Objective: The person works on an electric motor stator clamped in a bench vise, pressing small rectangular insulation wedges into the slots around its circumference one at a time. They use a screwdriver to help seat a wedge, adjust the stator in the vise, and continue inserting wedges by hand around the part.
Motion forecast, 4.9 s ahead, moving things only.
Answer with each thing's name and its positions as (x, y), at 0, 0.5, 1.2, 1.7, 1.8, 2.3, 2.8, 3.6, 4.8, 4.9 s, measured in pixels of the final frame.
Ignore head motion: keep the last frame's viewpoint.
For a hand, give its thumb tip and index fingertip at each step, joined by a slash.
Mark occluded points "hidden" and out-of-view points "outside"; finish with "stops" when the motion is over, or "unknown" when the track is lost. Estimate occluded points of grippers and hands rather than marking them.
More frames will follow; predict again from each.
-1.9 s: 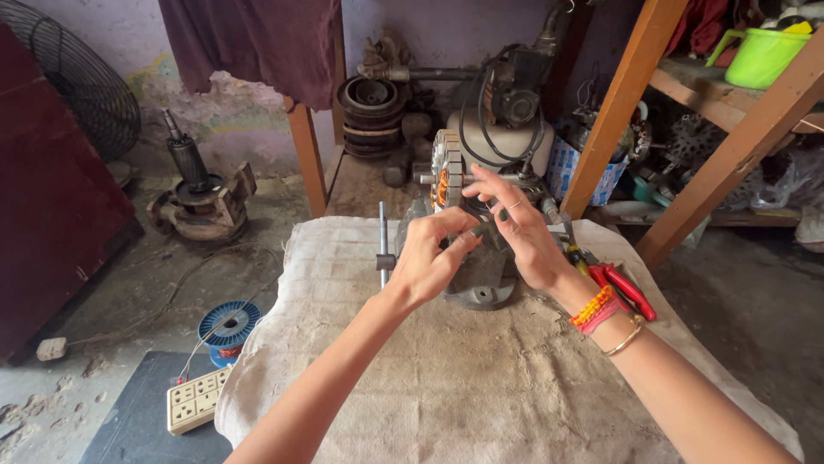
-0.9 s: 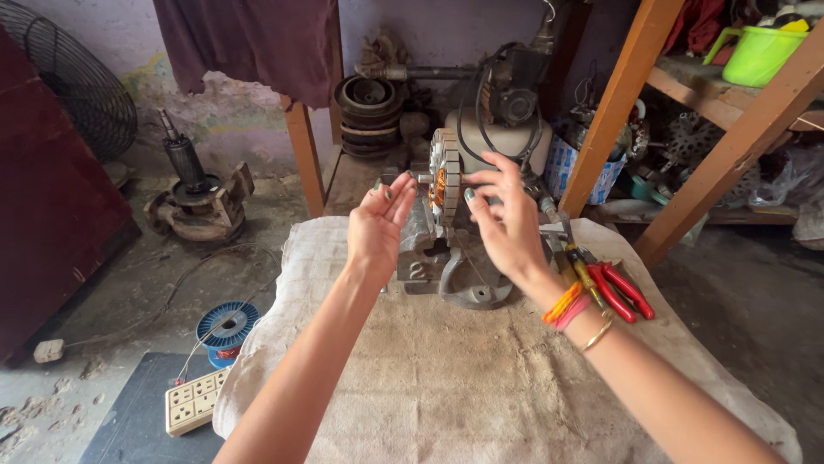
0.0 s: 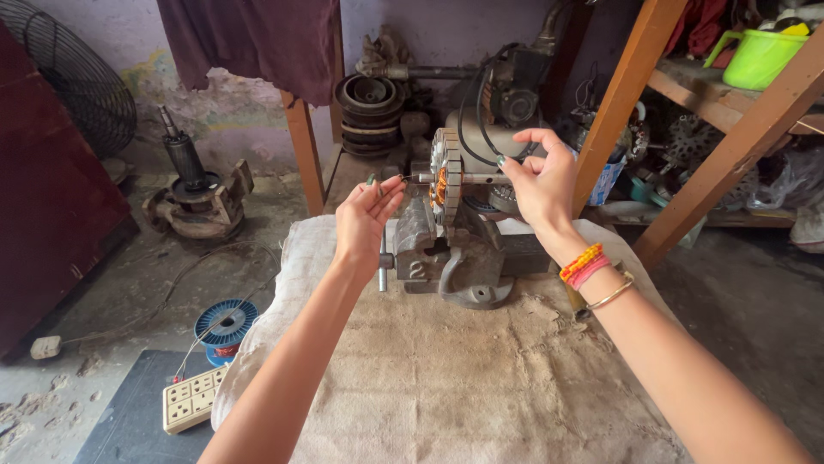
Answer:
thin copper wire: (415, 178) (419, 175) (446, 221) (468, 260) (467, 273) (425, 183) (414, 183) (417, 171) hidden hidden
left hand: (371, 182)/(382, 189) (377, 174)/(388, 180) (457, 232)/(482, 221) (465, 249)/(473, 240) (459, 250)/(465, 241) (404, 200)/(414, 185) (388, 178)/(398, 172) (398, 174)/(379, 161) (441, 244)/(479, 219) (452, 257)/(470, 232)
right hand: (504, 161)/(516, 141) (513, 163)/(520, 149) (539, 322)/(517, 297) (511, 224)/(481, 179) (494, 234)/(445, 191) (494, 206)/(463, 158) (423, 209)/(432, 168) (476, 155)/(490, 137) (492, 311)/(484, 287) (479, 318)/(469, 291)

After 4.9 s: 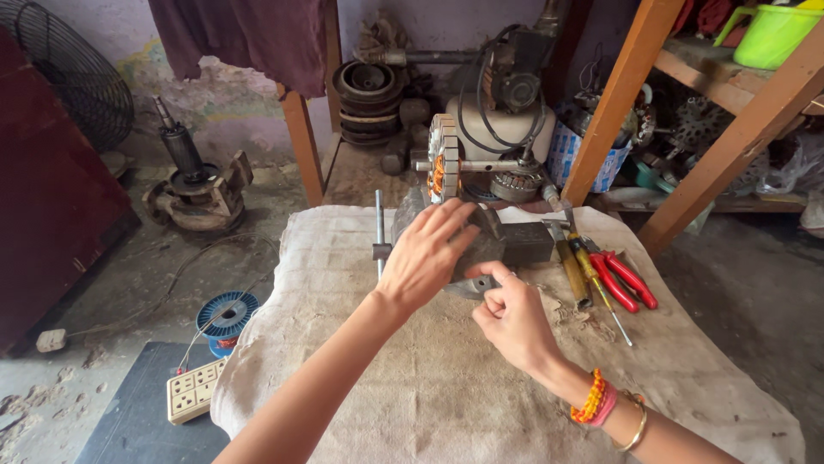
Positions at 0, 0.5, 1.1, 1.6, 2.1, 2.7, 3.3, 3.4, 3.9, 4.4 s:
thin copper wire: hidden hidden (460, 254) (419, 176) (416, 165) (412, 152) (437, 182) (441, 187) (459, 209) (463, 227)
left hand: (453, 247)/(471, 221) (452, 240)/(470, 224) (415, 177)/(425, 169) (396, 178)/(400, 171) (350, 170)/(369, 155) (387, 147)/(383, 158) (377, 181)/(376, 162) (382, 189)/(379, 164) (456, 264)/(464, 256) (458, 299)/(469, 291)
right hand: (481, 307)/(471, 280) (486, 213)/(453, 172) (490, 190)/(482, 141) (488, 194)/(483, 134) (389, 239)/(386, 220) (511, 139)/(512, 126) (590, 259)/(582, 237) (588, 282)/(579, 257) (515, 352)/(501, 321) (511, 182)/(530, 154)

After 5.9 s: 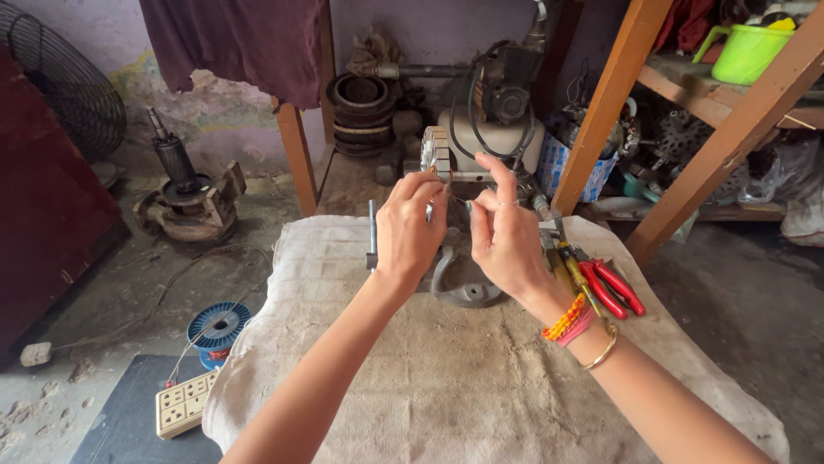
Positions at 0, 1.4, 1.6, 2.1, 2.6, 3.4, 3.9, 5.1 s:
thin copper wire: (458, 198) (469, 183) (468, 183) (485, 207) (475, 207) (465, 190) (457, 164) hidden
left hand: (443, 192)/(441, 187) (444, 179)/(441, 172) (443, 173)/(440, 166) (464, 211)/(463, 203) (445, 198)/(445, 195) (408, 189)/(415, 189) (404, 168)/(412, 174) (405, 175)/(415, 180)
right hand: (474, 204)/(488, 154) (494, 184)/(505, 143) (491, 187)/(500, 147) (506, 205)/(513, 167) (501, 209)/(508, 170) (493, 190)/(499, 150) (480, 153)/(482, 111) (451, 181)/(447, 160)

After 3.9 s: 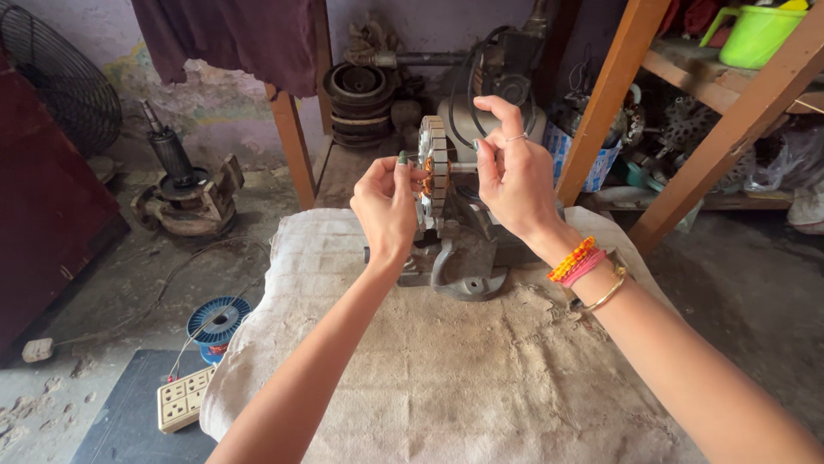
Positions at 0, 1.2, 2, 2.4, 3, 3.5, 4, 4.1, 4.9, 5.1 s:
thin copper wire: (457, 155) hidden (448, 144) (470, 167) (464, 198) (462, 219) (417, 178) (417, 176) (427, 177) (433, 172)
left hand: (403, 160)/(411, 166) (404, 166)/(414, 171) (399, 174)/(404, 180) (407, 180)/(408, 182) (450, 227)/(470, 202) (443, 226)/(452, 215) (404, 178)/(420, 179) (402, 177)/(416, 175) (417, 149)/(415, 135) (424, 153)/(422, 136)
right hand: (480, 143)/(482, 100) (451, 172)/(446, 151) (472, 145)/(465, 139) (498, 164)/(493, 161) (504, 266)/(496, 262) (485, 212)/(447, 189) (494, 200)/(461, 172) (492, 200)/(463, 172) (441, 185)/(423, 191) (435, 185)/(428, 182)

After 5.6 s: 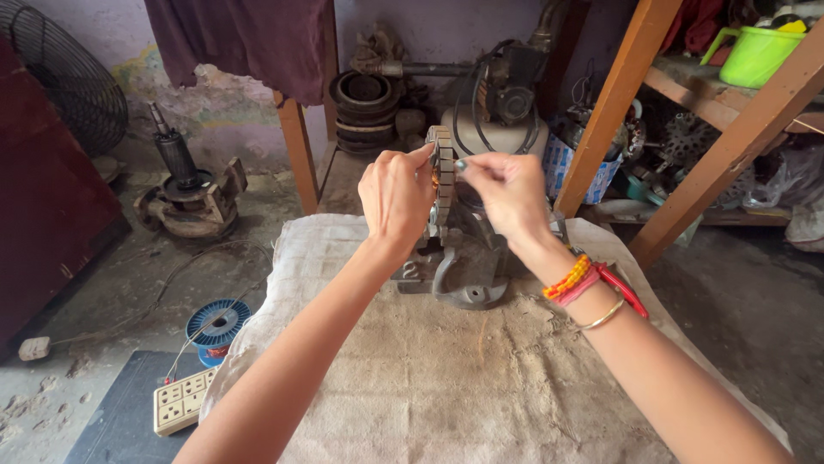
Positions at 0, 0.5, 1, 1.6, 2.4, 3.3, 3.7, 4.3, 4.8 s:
thin copper wire: (451, 168) (463, 163) (468, 191) (456, 251) (453, 297) (459, 302) (442, 296) (443, 280) (444, 269)
left hand: (424, 164)/(429, 144) (418, 175)/(432, 153) (414, 177)/(420, 148) (442, 310)/(461, 280) (432, 315)/(446, 298) (467, 345)/(472, 332) (437, 277)/(440, 269) (437, 295)/(443, 291) (442, 296)/(448, 292)
right hand: (464, 170)/(459, 163) (488, 168)/(475, 160) (496, 192)/(483, 186) (459, 312)/(449, 300) (475, 310)/(462, 297) (470, 307)/(465, 296) (461, 319)/(464, 301) (457, 332)/(459, 316) (592, 333)/(603, 331)

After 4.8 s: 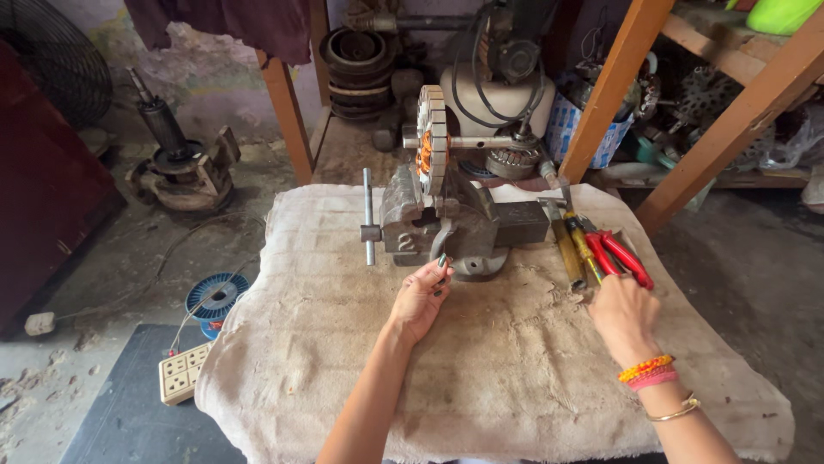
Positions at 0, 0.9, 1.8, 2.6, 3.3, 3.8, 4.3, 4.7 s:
yellow-handled screwdriver: (586, 253) (683, 104) (550, 147) (599, 102) (562, 73) (542, 88) (589, 73) (564, 78)
thin copper wire: (444, 238) (446, 237) (453, 240) (459, 247) (455, 264) (460, 261) stops
left hand: (442, 265)/(449, 262) (444, 267)/(451, 263) (450, 268)/(455, 265) (456, 282)/(463, 279) (454, 290)/(458, 289) (459, 289)/(464, 289) stops
right hand: (595, 300)/(606, 298) (575, 154)/(569, 147) (469, 142)/(468, 138) (493, 99)/(497, 90) (465, 123)/(465, 119) (456, 133)/(459, 126) (490, 112)/(488, 109) (476, 118)/(475, 114)

